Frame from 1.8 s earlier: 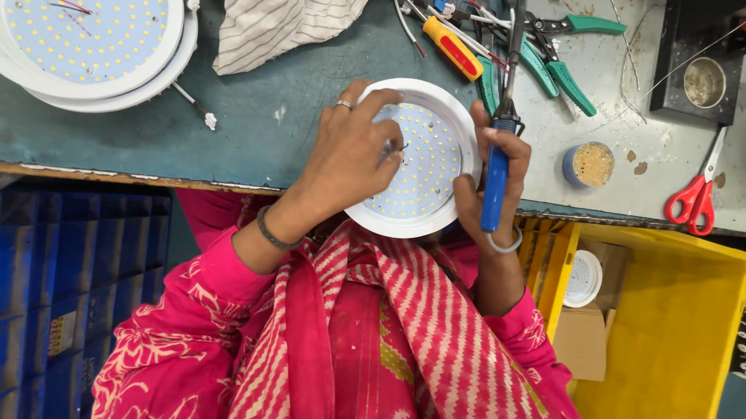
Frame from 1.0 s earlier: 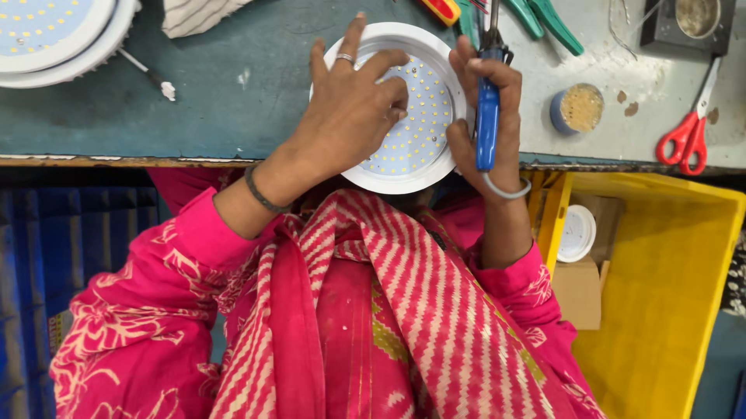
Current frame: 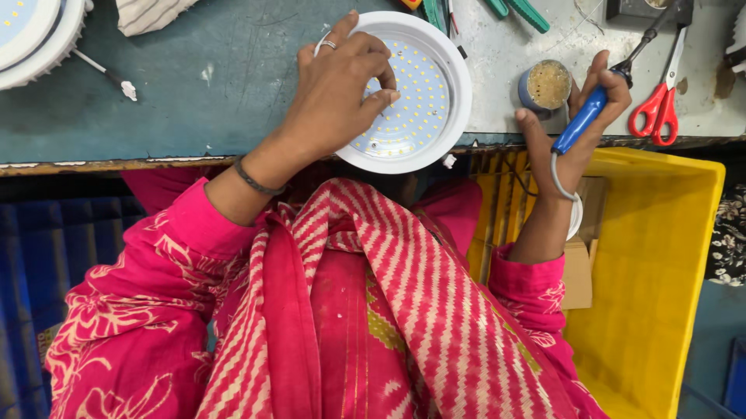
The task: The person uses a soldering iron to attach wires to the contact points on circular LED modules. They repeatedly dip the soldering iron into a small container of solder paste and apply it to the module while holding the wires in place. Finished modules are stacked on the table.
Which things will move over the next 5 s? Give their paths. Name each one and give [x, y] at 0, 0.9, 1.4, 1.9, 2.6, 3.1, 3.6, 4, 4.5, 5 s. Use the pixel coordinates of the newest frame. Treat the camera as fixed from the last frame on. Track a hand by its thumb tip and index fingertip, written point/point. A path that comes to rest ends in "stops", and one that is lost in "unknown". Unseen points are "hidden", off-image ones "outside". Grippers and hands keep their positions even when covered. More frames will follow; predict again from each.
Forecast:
blue soldering iron: [615, 79] [491, 85] [487, 88] [496, 86] [495, 89] [632, 87] [622, 89] [609, 101] [528, 160] [508, 149]
round white LED module: [392, 93] [395, 122] stops
small solder paste tub: [545, 87] [436, 122] [431, 125] [439, 122] [439, 123] [555, 95] [553, 91] [547, 86] stops
left hand: [390, 98]/[386, 89] [395, 130]/[396, 116] [397, 130]/[396, 112] [393, 129]/[395, 117] [395, 129]/[394, 116] [380, 130]/[376, 129] [380, 128]/[376, 119] [383, 128]/[382, 105] stops
right hand: [518, 116]/[592, 83] [425, 149]/[469, 105] [425, 151]/[464, 110] [431, 151]/[473, 108] [434, 151]/[479, 106] [531, 120]/[609, 95] [534, 114]/[606, 89] [575, 125]/[615, 101] [548, 157]/[542, 149] [525, 144]/[515, 138]

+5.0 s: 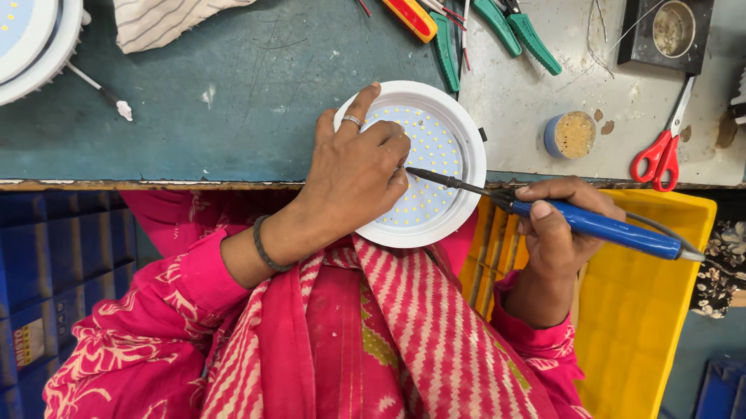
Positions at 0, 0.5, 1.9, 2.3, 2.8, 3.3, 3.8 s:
blue soldering iron: [525, 205] [542, 205] [546, 210] [530, 202] [523, 196] [537, 190] [528, 183]
round white LED module: [404, 164] [420, 162] [410, 164] [407, 164] [402, 161] [394, 163] [393, 160]
left hand: [397, 170]/[398, 148] [398, 169]/[401, 149] [397, 168]/[392, 158] stops
right hand: [544, 205]/[533, 192] [560, 202]/[547, 193] [571, 211]/[560, 202] [548, 198]/[536, 190] [538, 190]/[528, 184] [570, 184]/[550, 182] [558, 177]/[541, 175]

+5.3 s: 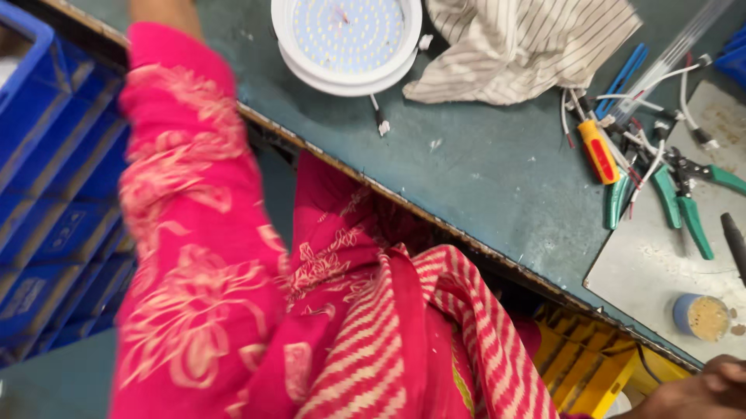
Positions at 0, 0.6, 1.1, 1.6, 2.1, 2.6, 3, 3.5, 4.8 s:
blue soldering iron: [739, 256] [717, 315] [632, 254] [606, 247] [620, 250] [611, 241] [610, 237] [610, 254] [605, 276]
round white LED module: [346, 23] [427, 101] [491, 164] [543, 196] [523, 194] [503, 203] [502, 199] [506, 212] [522, 204]
striped cream cloth: [519, 47] [519, 47] [519, 47] [626, 74] [547, 118] [554, 187] [544, 183] [540, 120] [572, 22]
right hand: [741, 381]/[725, 371] [718, 376]/[736, 344] [590, 279]/[624, 257] [535, 249]/[595, 243] [538, 254]/[609, 241] [536, 257]/[597, 238] [538, 256]/[595, 237] [542, 264]/[599, 249] [533, 276]/[593, 273]

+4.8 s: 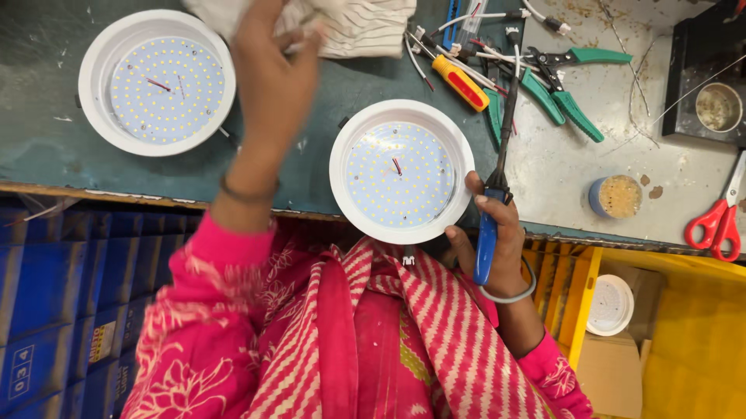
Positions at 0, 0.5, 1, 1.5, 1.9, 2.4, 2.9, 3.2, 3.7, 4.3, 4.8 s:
blue soldering iron: [494, 196] [490, 211] [519, 148] [513, 198] [502, 200] [504, 200] [508, 197] [496, 215] [529, 223] [696, 198] [515, 146]
round white LED module: [402, 171] [407, 176] [412, 174] [420, 171] [421, 174] [429, 173] [430, 169] [430, 168] [429, 171] [432, 184] [425, 179]
small solder paste tub: [615, 197] [615, 197] [615, 197] [615, 197] [615, 197] [615, 197] [615, 197] [615, 197] [615, 197] [624, 190] [465, 181]
left hand: [339, 39]/[312, 3] [403, 173]/[402, 167] [413, 168]/[420, 159] [430, 156]/[419, 157] [429, 229]/[422, 204] [424, 197]/[427, 185] [436, 172]/[433, 165] [423, 158]/[429, 143] [436, 188]/[430, 181] [429, 196]/[427, 188] [421, 191]/[419, 188]
right hand: [446, 224]/[481, 199] [442, 240]/[474, 217] [457, 194]/[501, 162] [452, 214]/[499, 195] [451, 217]/[485, 200] [455, 209]/[490, 198] [448, 238]/[496, 204] [431, 248]/[484, 216] [466, 242]/[524, 225] [588, 207]/[685, 186] [462, 207]/[494, 164]

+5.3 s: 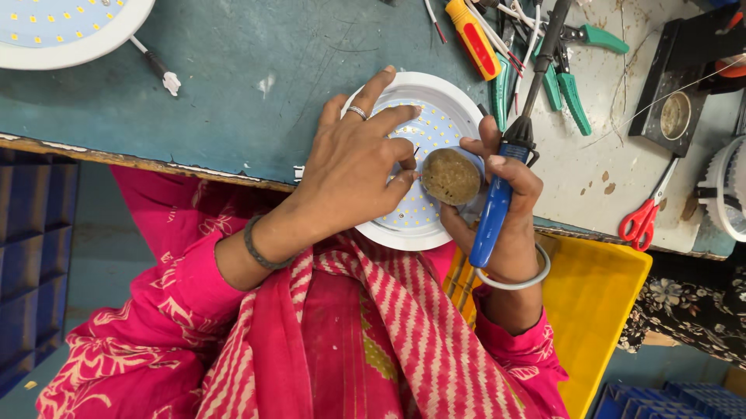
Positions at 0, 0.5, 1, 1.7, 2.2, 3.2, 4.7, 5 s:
blue soldering iron: [515, 147] [517, 147] [665, 191] [655, 227] [672, 222] [680, 210] [668, 213] [669, 210]
small solder paste tub: [451, 178] [454, 178] [581, 175] [590, 182] stops
right hand: [438, 199]/[493, 169] [441, 201]/[498, 167] [548, 187]/[649, 190] [620, 224]/[662, 217] [692, 221]/[689, 222] [702, 204]/[692, 203] [675, 210]/[675, 201] [676, 207]/[677, 198]

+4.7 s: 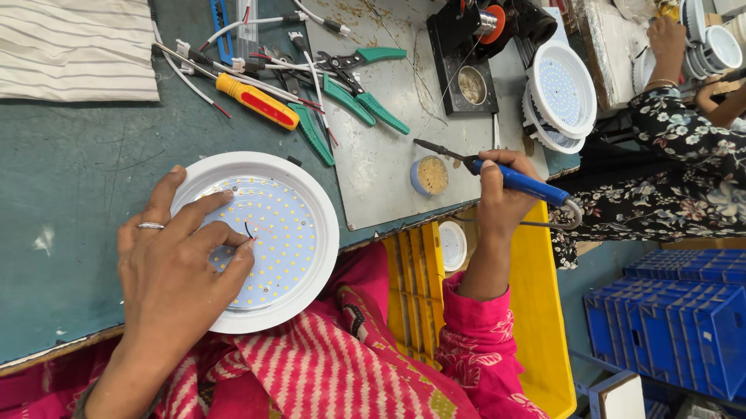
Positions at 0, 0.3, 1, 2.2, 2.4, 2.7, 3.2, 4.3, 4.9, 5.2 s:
blue soldering iron: [487, 169] [487, 165] [508, 184] [387, 218] [392, 214] [388, 217] [389, 213] [378, 217] stops
right hand: [489, 164]/[486, 157] [490, 160]/[487, 154] [529, 174]/[512, 179] [400, 211]/[398, 204] [406, 206]/[404, 199] [400, 209]/[400, 200] [403, 205]/[399, 199] [393, 214]/[385, 203] stops

